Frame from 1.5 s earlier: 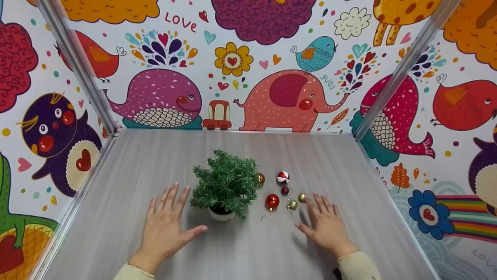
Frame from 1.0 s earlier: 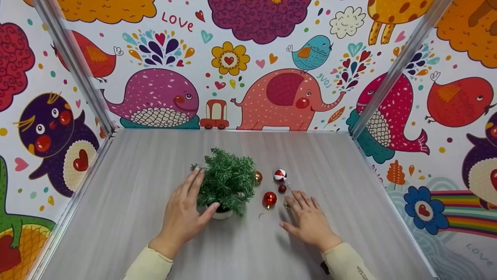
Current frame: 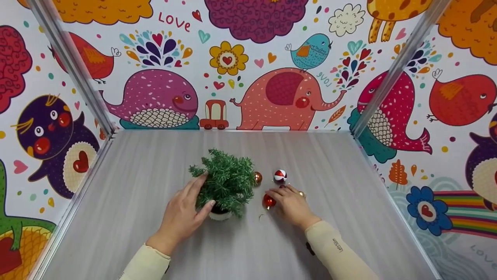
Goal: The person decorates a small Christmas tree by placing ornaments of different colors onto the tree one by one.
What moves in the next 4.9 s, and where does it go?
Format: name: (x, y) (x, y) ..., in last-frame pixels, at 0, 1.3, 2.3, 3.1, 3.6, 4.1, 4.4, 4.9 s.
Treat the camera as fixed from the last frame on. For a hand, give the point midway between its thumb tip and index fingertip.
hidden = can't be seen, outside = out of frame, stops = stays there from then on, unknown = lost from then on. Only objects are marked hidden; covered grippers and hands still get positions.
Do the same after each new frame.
large shiny red ball ornament: (269, 201) (268, 201) (271, 198) (271, 198) (267, 202) (265, 206) (262, 208) (258, 211)
right hand: (272, 203) (270, 202) (272, 202) (272, 202) (268, 206) (267, 210) (264, 212) (261, 214)

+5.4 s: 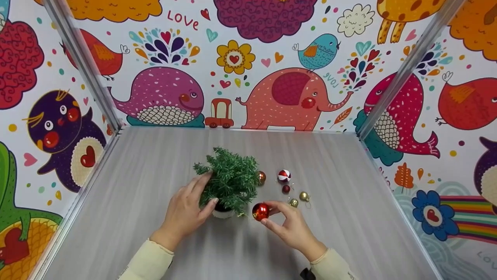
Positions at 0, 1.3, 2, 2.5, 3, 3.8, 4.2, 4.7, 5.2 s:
large shiny red ball ornament: hidden (254, 217) (255, 217) (253, 219) (254, 219) (248, 225) (233, 235) (236, 237) (243, 233)
left hand: (215, 190) (248, 224) (246, 225) (246, 226) (241, 228) (238, 225) (238, 224) (240, 222) (245, 223)

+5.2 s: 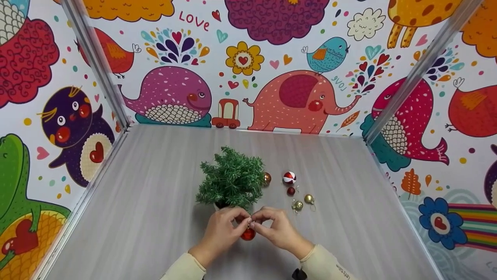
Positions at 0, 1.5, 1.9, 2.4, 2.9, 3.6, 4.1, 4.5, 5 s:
large shiny red ball ornament: (248, 233) (247, 220) (246, 222) (245, 225) (240, 225) stops
left hand: (250, 223) (242, 217) (242, 221) (242, 222) (234, 215) (229, 194) stops
right hand: (249, 227) (252, 216) (251, 219) (252, 219) (258, 218) (280, 215) (300, 208) stops

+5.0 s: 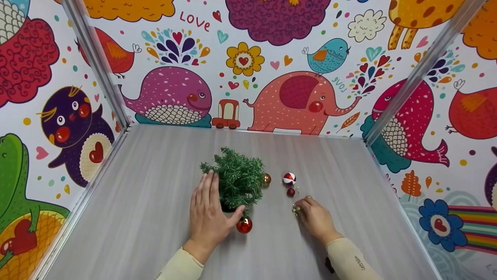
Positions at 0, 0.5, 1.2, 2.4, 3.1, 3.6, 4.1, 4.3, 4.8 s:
left hand: (230, 194) (231, 194) (227, 194) (223, 194) (221, 194) stops

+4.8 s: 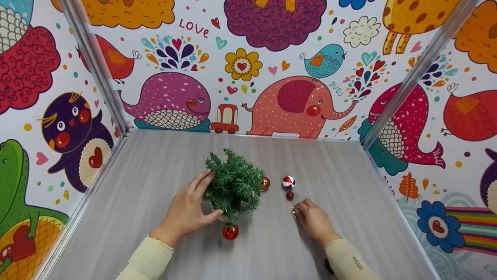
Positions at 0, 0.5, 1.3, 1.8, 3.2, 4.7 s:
small gold ball ornament: (295, 212) (295, 212) (292, 209) (274, 207) (250, 209) (244, 214)
left hand: (218, 196) (216, 194) (216, 194) (216, 194) (239, 218) (242, 211)
right hand: (295, 214) (295, 214) (291, 212) (274, 211) (251, 213) (244, 215)

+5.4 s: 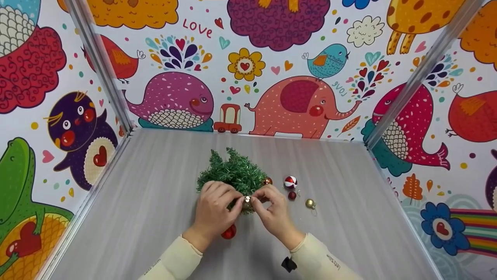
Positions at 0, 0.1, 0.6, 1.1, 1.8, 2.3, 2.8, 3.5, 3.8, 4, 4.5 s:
left hand: (241, 201) (241, 198) (240, 193) (238, 194) (239, 199) (224, 197) (220, 195) stops
right hand: (252, 202) (252, 200) (250, 196) (250, 196) (249, 198) (265, 201) (277, 214) (289, 214) (302, 206) (307, 203) (308, 204)

